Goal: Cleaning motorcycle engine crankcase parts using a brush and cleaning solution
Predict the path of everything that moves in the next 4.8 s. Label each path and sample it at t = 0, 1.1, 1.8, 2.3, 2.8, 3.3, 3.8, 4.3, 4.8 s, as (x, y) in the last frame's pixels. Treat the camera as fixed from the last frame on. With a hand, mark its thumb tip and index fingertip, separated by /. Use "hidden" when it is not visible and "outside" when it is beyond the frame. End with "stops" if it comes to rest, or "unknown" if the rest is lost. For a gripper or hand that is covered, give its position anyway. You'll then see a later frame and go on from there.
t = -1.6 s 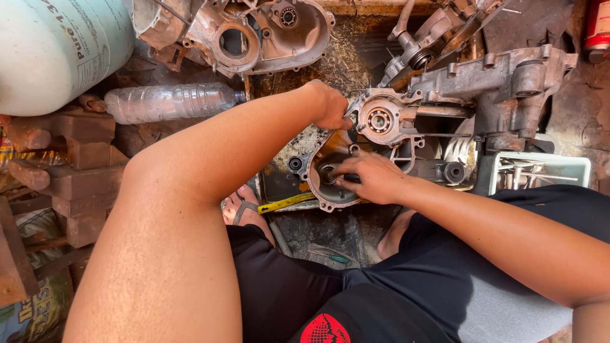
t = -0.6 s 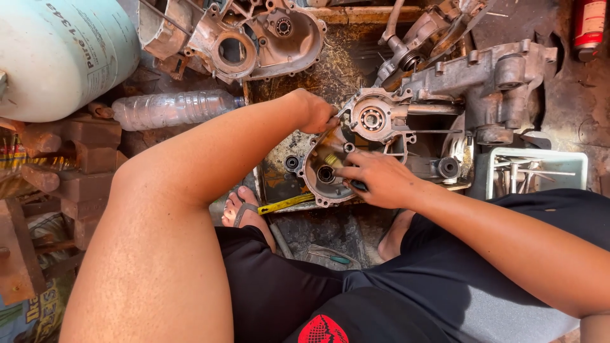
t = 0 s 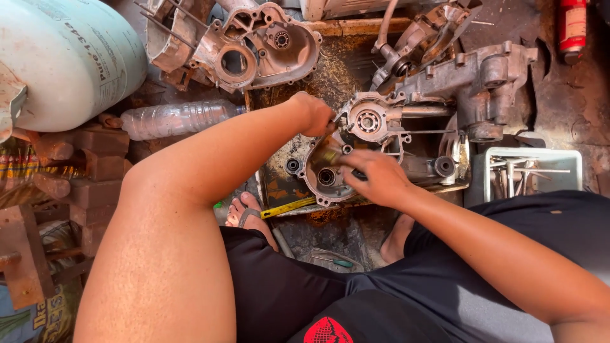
paintbrush with black handle and gold ferrule: (337, 161) (336, 158) (333, 163) (339, 153) (340, 158) (334, 158) (344, 141) (342, 145) (337, 156)
right hand: (342, 170)/(336, 165) (333, 175)/(332, 166) (335, 176)/(331, 169) (341, 163)/(341, 159) (339, 171)/(341, 170) (337, 168)/(335, 169) (345, 155)/(345, 152) (344, 157)/(342, 158) (337, 172)/(337, 168)

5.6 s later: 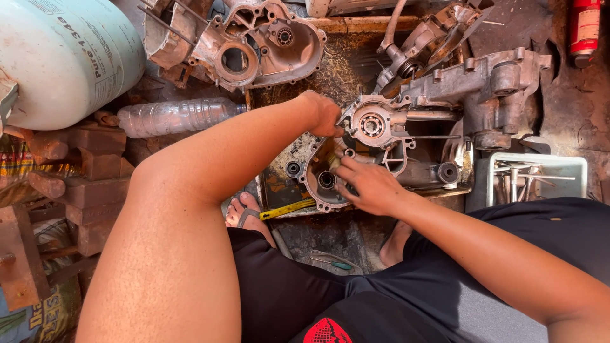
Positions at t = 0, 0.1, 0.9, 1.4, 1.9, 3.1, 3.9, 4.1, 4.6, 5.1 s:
paintbrush with black handle and gold ferrule: (338, 168) (332, 180) (334, 173) (335, 171) (340, 182) (339, 163) (338, 179) (338, 180) (338, 179) (342, 173)
right hand: (335, 187)/(337, 181) (332, 193)/(337, 189) (336, 187)/(332, 181) (339, 181)/(335, 182) (339, 190)/(341, 187) (336, 167)/(335, 166) (331, 185)/(330, 178) (334, 187)/(335, 182) (330, 185)/(333, 185) (335, 179)/(334, 176)

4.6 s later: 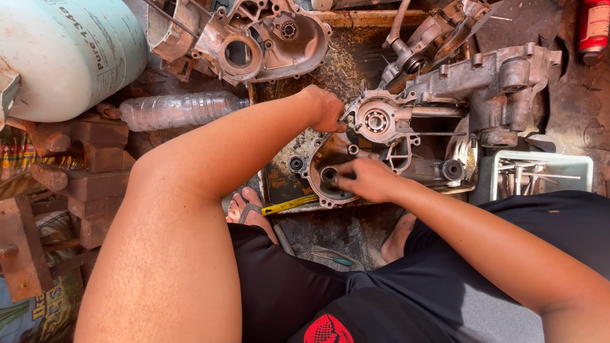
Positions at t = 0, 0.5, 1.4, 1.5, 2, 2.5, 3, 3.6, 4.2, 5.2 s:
silver crankcase half with bearing and mounting arm: (366, 144) (367, 143) (366, 140) (365, 141) (365, 140) (365, 136) (365, 137) (366, 137) (367, 139) (383, 188)
paintbrush with black handle and gold ferrule: (342, 174) (346, 168) (348, 163) (349, 165) (346, 164) (344, 163) (348, 157) (347, 158) (350, 163) (358, 162)
left hand: (343, 127)/(331, 122) (343, 128)/(331, 122) (342, 126)/(330, 122) (342, 128)/(330, 122) (341, 127)/(331, 121) (342, 128)/(330, 123) (343, 128)/(332, 122) (343, 126)/(332, 121) (344, 126)/(333, 122) (318, 206)/(299, 183)
right hand: (334, 181)/(337, 180) (339, 175)/(338, 171) (344, 167)/(347, 167) (346, 169)/(347, 170) (338, 167)/(343, 163) (338, 170)/(343, 167) (342, 159)/(344, 159) (336, 160)/(338, 160) (335, 164)/(329, 167) (358, 173)/(353, 166)

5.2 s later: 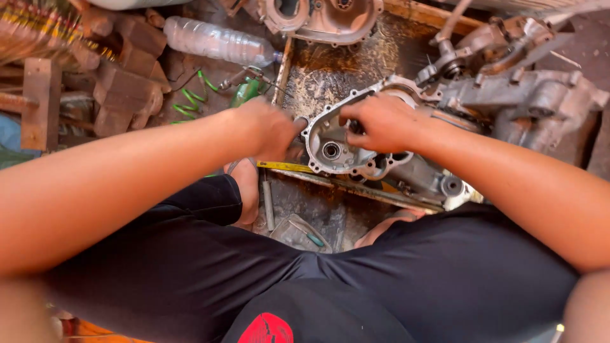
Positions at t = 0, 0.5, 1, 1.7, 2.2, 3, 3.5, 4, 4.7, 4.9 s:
silver crankcase half with bearing and mounting arm: (367, 159) (367, 159) (373, 100) (372, 95) (372, 100) (369, 101) (369, 101) (370, 101) (373, 106) (375, 106)
paintbrush with black handle and gold ferrule: (353, 126) (343, 145) (339, 132) (331, 128) (341, 144) (337, 145) (339, 139) (336, 138) (336, 142) (334, 136)
left hand: (300, 154)/(293, 130) (311, 212)/(314, 192) (293, 196)/(303, 169) (290, 194)/(298, 181) stops
right hand: (349, 136)/(347, 129) (340, 151)/(343, 145) (334, 135)/(332, 136) (335, 134)/(340, 128) (341, 147)/(343, 146) (340, 152)/(340, 149) (336, 142)/(338, 139) (332, 140)/(337, 137) (332, 145)/(334, 146) (328, 140)/(331, 137)

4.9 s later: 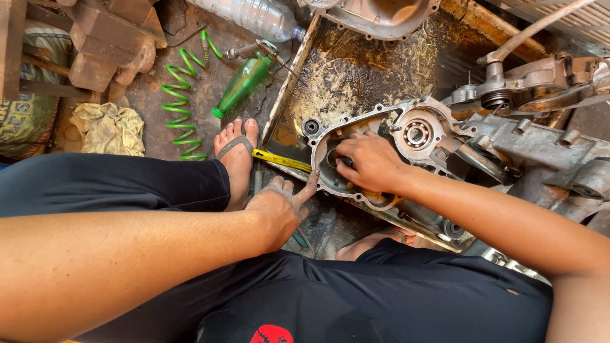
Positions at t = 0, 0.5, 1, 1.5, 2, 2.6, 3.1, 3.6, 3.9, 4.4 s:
silver crankcase half with bearing and mounting arm: (400, 147) (407, 151) (406, 190) (411, 180) (407, 180) (405, 181) (400, 173) (405, 186) (404, 185) (400, 180)
paintbrush with black handle and gold ferrule: (344, 161) (350, 151) (406, 167) (460, 162) (490, 180) (491, 199) (470, 207) (473, 207) (524, 177) (511, 142)
left hand: (281, 224)/(296, 209) (288, 217)/(300, 202) (373, 188)/(376, 153) (334, 189)/(350, 160) (344, 219)/(346, 196) (365, 219)/(360, 202) (367, 218)/(359, 204) (362, 218)/(356, 208) stops
right hand: (337, 165)/(341, 161) (340, 156)/(338, 153) (421, 155)/(406, 153) (473, 141)/(456, 149) (482, 185)/(470, 171) (437, 238)/(469, 224) (428, 243)/(447, 223) (427, 253)/(449, 224) (460, 199)/(482, 190) (472, 174)/(483, 157)

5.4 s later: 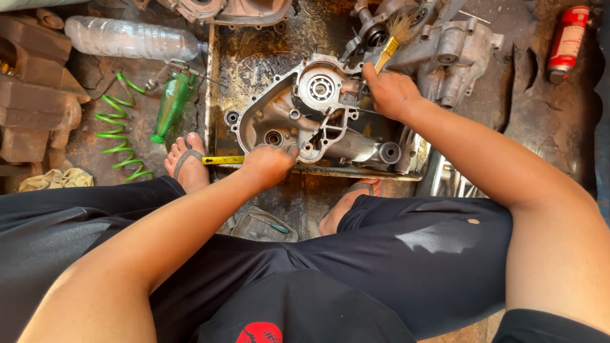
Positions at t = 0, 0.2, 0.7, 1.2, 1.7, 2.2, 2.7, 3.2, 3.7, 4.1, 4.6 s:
silver crankcase half with bearing and mounting arm: (309, 116) (305, 123) (300, 125) (271, 118) (263, 116) (245, 100) (242, 95) (244, 84) (237, 25) (247, 13) (243, 25)
paintbrush with black handle and gold ferrule: (383, 58) (379, 63) (377, 67) (341, 55) (329, 51) (309, 33) (301, 21) (307, 12) outside outside outside
left hand: (279, 160)/(289, 155) (282, 171)/(284, 163) (268, 169)/(276, 163) (242, 164)/(250, 158) (243, 168)/(243, 159) (231, 150)/(224, 146) (232, 141)/(227, 137) (229, 131)/(225, 126) (202, 70)/(194, 73) (213, 54)/(203, 55) (209, 70)/(206, 75)
right hand: (385, 95)/(372, 76) (370, 99)/(370, 82) (362, 102)/(365, 91) (333, 93)/(334, 80) (323, 86)/(324, 75) (312, 68)/(303, 57) (315, 58)/(297, 47) (310, 54)/(301, 39) (318, 18)/outside (321, 10)/outside (314, 14)/outside

